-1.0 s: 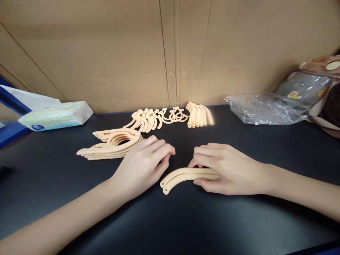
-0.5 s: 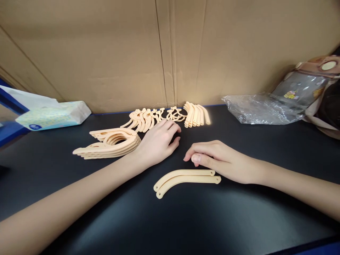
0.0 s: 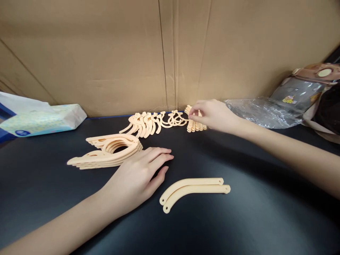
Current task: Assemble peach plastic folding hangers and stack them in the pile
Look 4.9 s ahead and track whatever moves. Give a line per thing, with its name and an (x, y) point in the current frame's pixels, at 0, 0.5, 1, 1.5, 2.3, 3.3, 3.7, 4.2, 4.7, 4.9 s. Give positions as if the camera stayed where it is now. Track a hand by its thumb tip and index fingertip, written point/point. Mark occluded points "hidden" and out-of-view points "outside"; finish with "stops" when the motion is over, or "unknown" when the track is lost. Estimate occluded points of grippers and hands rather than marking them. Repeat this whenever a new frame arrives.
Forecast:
peach hanger hook: hidden (182, 117) (176, 137) (167, 161) (163, 170) (166, 166) stops
small notched peach hanger piece: hidden hidden hidden hidden hidden (156, 127) (156, 127) (157, 128) (156, 135) (158, 138)
left hand: (165, 167)/(173, 160) (163, 168)/(173, 160) (163, 168)/(170, 161) (160, 163)/(170, 157) (160, 161)/(168, 157) (157, 151)/(157, 136) (161, 153)/(156, 136) (162, 153)/(158, 138) (156, 154)/(160, 146) (157, 155)/(161, 152)
right hand: (192, 116)/(192, 119) (178, 119)/(184, 117) (175, 138)/(186, 141) (169, 166)/(178, 172) (164, 168)/(178, 175) (201, 153)/(199, 154) stops

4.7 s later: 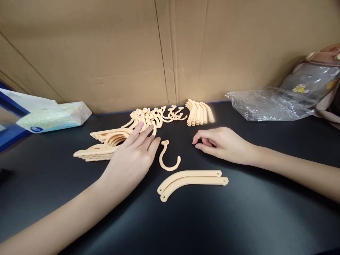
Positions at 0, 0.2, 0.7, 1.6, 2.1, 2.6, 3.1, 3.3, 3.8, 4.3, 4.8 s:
small notched peach hanger piece: (152, 128) (154, 131) (154, 138) (187, 149) (202, 142) stops
left hand: (151, 147)/(157, 140) (152, 147)/(158, 145) (151, 150)/(153, 148) (168, 158)/(173, 157) (170, 168)/(179, 159) (158, 160)/(175, 153) (164, 146)/(168, 141) (168, 133)/(165, 131) (156, 122)/(152, 126) (159, 121)/(150, 124) (160, 123)/(153, 125)
right hand: (198, 146)/(196, 146) (198, 146)/(197, 146) (198, 146)/(196, 146) (197, 147)/(190, 141) (210, 134)/(206, 136) (211, 136)/(209, 140) (210, 137)/(208, 139) (211, 136)/(209, 138) stops

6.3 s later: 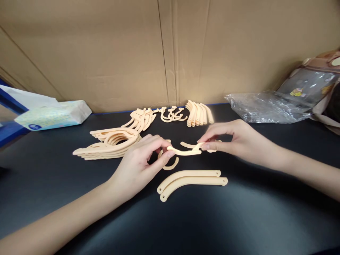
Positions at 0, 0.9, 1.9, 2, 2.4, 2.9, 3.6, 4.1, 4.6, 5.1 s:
peach hanger hook: (163, 159) (163, 159) (163, 159) (163, 159) (164, 159) (163, 146) (168, 140) (177, 145) (179, 144) (185, 142)
small notched peach hanger piece: (195, 150) (204, 151) (204, 144) stops
left hand: (172, 152)/(171, 156) (181, 171)/(187, 150) (168, 153)/(178, 150) (163, 153)/(173, 153) (170, 166)/(176, 160) (166, 155)/(165, 160) (168, 157)/(171, 159) (175, 169)/(175, 167) (172, 166)/(171, 166) (167, 158)/(176, 158)
right hand: (201, 147)/(199, 147) (207, 147)/(207, 141) (207, 140)/(207, 140) (207, 139)/(207, 140) (211, 132)/(210, 132) (210, 132)/(208, 134) (203, 148)/(192, 143) (203, 151)/(188, 138) (202, 152)/(185, 145) (202, 160)/(185, 152)

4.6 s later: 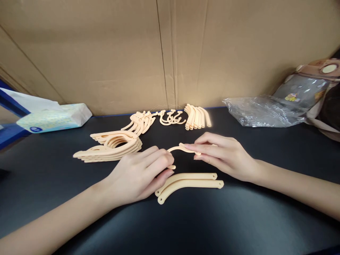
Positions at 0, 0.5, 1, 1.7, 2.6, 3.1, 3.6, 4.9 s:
peach curved hanger arm: (189, 183) (189, 183) (189, 183) (189, 183) (189, 183) (189, 183) (190, 185) (188, 177)
peach hanger hook: (177, 148) (182, 147) (185, 153) (193, 139) (191, 150) (193, 154) (193, 157) (197, 147)
left hand: (170, 169)/(169, 170) (165, 162)/(174, 162) (167, 165)/(177, 163) (177, 193)/(179, 176) (174, 174)/(173, 174) (167, 175)/(166, 180) (179, 210)/(168, 199) (173, 168)/(171, 163)
right hand: (199, 156)/(183, 149) (198, 164)/(182, 156) (193, 183)/(182, 166) (201, 153)/(185, 146) (203, 156)/(190, 159) (206, 155)/(194, 160) (210, 156)/(196, 162) (198, 156)/(194, 150)

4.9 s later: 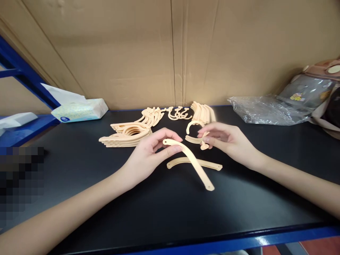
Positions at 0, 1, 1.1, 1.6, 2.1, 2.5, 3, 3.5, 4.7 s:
peach curved hanger arm: (193, 160) (165, 153) (166, 153) (172, 157) (174, 160) (175, 159) (171, 156) (169, 156) (168, 154)
peach hanger hook: (202, 130) (201, 136) (201, 136) (204, 138) (204, 136) (203, 137) stops
left hand: (183, 146)/(181, 143) (179, 154)/(171, 156) (180, 155)/(173, 157) (185, 162)/(185, 154) (186, 165)/(185, 160) (186, 165)/(186, 159) (184, 164)/(186, 158) (184, 163)/(185, 158) (185, 160)/(186, 155)
right hand: (202, 140)/(200, 136) (200, 145)/(198, 140) (200, 146)/(198, 143) (200, 148)/(200, 145) (201, 144)/(201, 141) (201, 146)/(196, 140) (198, 148)/(195, 147) (198, 148)/(195, 146) (197, 147)/(197, 148)

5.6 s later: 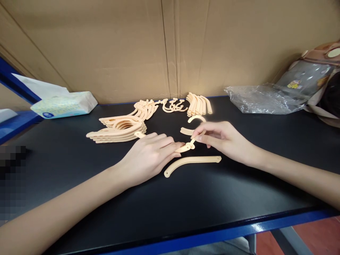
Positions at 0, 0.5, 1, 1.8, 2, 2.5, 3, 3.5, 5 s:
peach curved hanger arm: (163, 145) (162, 145) (162, 145) (156, 153) (153, 152) (147, 160) (146, 164) (147, 167) (146, 170)
peach curved hanger arm: (191, 159) (191, 159) (191, 159) (191, 159) (191, 159) (192, 155) (197, 151) (198, 151) (200, 157)
peach hanger hook: (200, 130) (199, 131) (199, 132) (187, 126) (178, 122) (169, 125) (173, 128) (178, 135) (175, 133)
left hand: (181, 153)/(182, 147) (181, 154)/(182, 148) (181, 153)/(182, 147) (172, 151)/(178, 144) (178, 141)/(174, 144) (172, 139)/(172, 144) (173, 139)/(176, 145) (178, 145)/(181, 152) (178, 152)/(180, 154)
right hand: (194, 137)/(193, 143) (194, 139)/(193, 145) (193, 141)/(192, 145) (194, 146)/(186, 129) (191, 162)/(185, 152) (191, 154)/(188, 157) (191, 157)/(189, 154) (191, 155)/(188, 152) (190, 162)/(190, 159)

